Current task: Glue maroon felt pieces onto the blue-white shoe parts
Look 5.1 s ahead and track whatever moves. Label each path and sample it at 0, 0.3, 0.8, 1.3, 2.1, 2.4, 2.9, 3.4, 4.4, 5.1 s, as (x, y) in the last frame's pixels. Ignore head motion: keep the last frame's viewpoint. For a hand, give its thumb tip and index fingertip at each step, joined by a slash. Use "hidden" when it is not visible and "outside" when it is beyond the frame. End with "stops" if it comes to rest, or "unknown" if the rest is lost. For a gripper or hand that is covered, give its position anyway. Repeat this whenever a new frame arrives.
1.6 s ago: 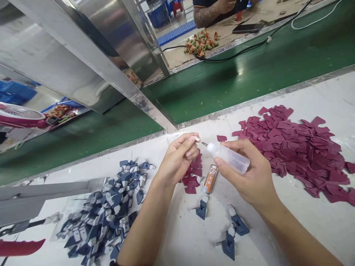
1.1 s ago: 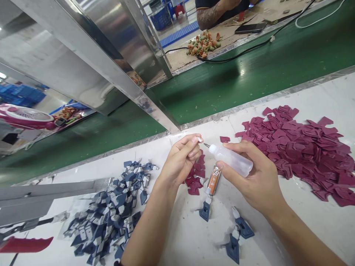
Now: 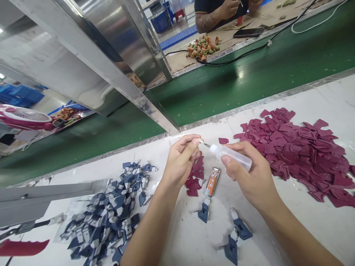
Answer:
translucent glue bottle: (232, 157) (234, 155) (246, 150) (237, 155) (235, 154) (246, 146) (328, 210) hidden outside outside
blue-white shoe part: (231, 248) (231, 248) (231, 248) (231, 248) hidden hidden hidden hidden hidden (238, 259)
tiny white nozzle cap: (201, 141) (201, 142) (199, 141) (200, 141) (199, 144) (193, 150) stops
left hand: (203, 140)/(201, 139) (204, 140)/(202, 140) (201, 139)/(199, 140) (201, 139)/(200, 140) (203, 138)/(202, 139) (178, 134)/(178, 138) (216, 179)/(216, 160) unknown
right hand: (221, 156)/(224, 153) (226, 151)/(226, 154) (238, 144)/(240, 148) (230, 149)/(233, 154) (229, 148)/(230, 153) (243, 140)/(238, 148) unknown

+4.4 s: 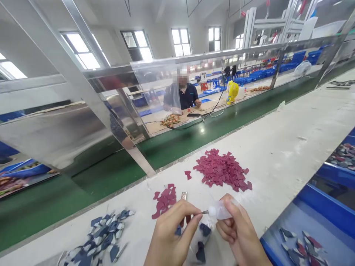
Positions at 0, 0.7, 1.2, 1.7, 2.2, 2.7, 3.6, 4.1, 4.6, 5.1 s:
translucent glue bottle: (223, 210) (243, 213) (223, 229) (220, 230) (225, 233) (222, 225) (219, 224) (218, 226) (221, 229) (220, 224)
blue-white shoe part: hidden (203, 249) (208, 245) (207, 244) stops
left hand: (200, 215)/(202, 221) (201, 259)/(198, 262) (211, 253)/(206, 249) (212, 252)/(206, 251) (210, 252)/(205, 251) stops
right hand: (226, 197)/(226, 214) (240, 204)/(238, 212) (216, 225)/(219, 227) (214, 225)/(216, 228) (217, 229)/(221, 231) (215, 220)/(219, 224) (211, 219)/(216, 222) (210, 222)/(216, 223) (213, 227)/(217, 227) (212, 222)/(217, 224)

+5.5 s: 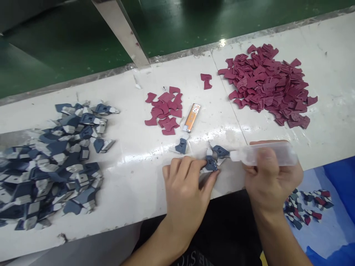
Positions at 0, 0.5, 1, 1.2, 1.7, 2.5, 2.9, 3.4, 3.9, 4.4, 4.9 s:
translucent glue bottle: (262, 157) (281, 158) (261, 186) (251, 190) (249, 188) (259, 188) (255, 176) (250, 176) (253, 180) (250, 177) (264, 174)
blue-white shoe part: (210, 163) (211, 154) stops
blue-white shoe part: (181, 146) (181, 146) (211, 183) stops
left hand: (213, 167)/(209, 166) (185, 155)/(179, 148) (214, 188)/(209, 188) (215, 186)/(209, 185) (216, 186)/(208, 186) (213, 185)/(208, 186) stops

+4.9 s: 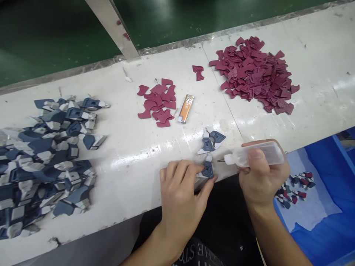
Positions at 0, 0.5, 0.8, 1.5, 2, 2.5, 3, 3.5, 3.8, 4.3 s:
translucent glue bottle: (255, 155) (284, 150) (293, 149) (261, 158) (253, 158) (265, 161) (263, 157) (259, 150) (254, 151) (252, 147)
blue-white shoe part: (207, 169) (188, 144) hidden hidden hidden hidden hidden hidden hidden hidden
blue-white shoe part: (217, 137) (217, 137) (216, 135) (215, 163) stops
left hand: (208, 172)/(204, 173) (211, 156)/(207, 147) (214, 143)/(210, 140) (214, 168)/(211, 164) stops
right hand: (251, 147)/(244, 153) (285, 142)/(267, 146) (292, 139)/(271, 145) (249, 152)/(247, 157) (240, 152)/(241, 159) (248, 154)/(250, 162) (248, 150)/(250, 160) (244, 143)/(250, 157) (240, 146)/(244, 156) (239, 141)/(246, 155)

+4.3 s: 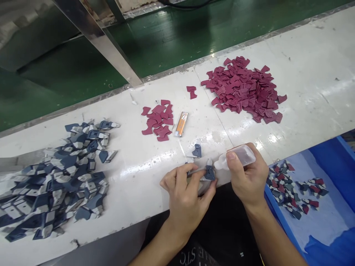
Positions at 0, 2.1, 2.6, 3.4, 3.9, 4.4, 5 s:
translucent glue bottle: (236, 158) (204, 119) stops
maroon felt piece: hidden hidden hidden (232, 160) (224, 172) (215, 175) (213, 175)
right hand: (227, 153)/(234, 165) (210, 125)/(206, 100) (230, 110)/(226, 98) (234, 158)/(228, 157) (220, 167)/(223, 174) (211, 167)/(217, 175) (210, 168)/(218, 174)

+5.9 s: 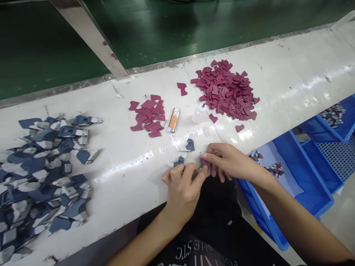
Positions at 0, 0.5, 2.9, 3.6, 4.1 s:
blue-white shoe part: (190, 145) (190, 145) (190, 145) (190, 150) (202, 172)
blue-white shoe part: (204, 164) (205, 161) (213, 148) (218, 151) (218, 151)
maroon felt piece: (205, 164) (205, 162) (213, 148) (218, 149) (218, 149)
maroon felt piece: (240, 128) (240, 128) (237, 136) (222, 167) (213, 175)
left hand: (199, 170)/(207, 171) (201, 170)/(206, 168) (208, 151)/(212, 150) (189, 153)/(189, 148) (199, 177)/(199, 171)
right hand: (198, 155)/(209, 164) (216, 151)/(220, 163) (244, 138)/(235, 136) (228, 162)/(219, 164) (214, 168)/(210, 171)

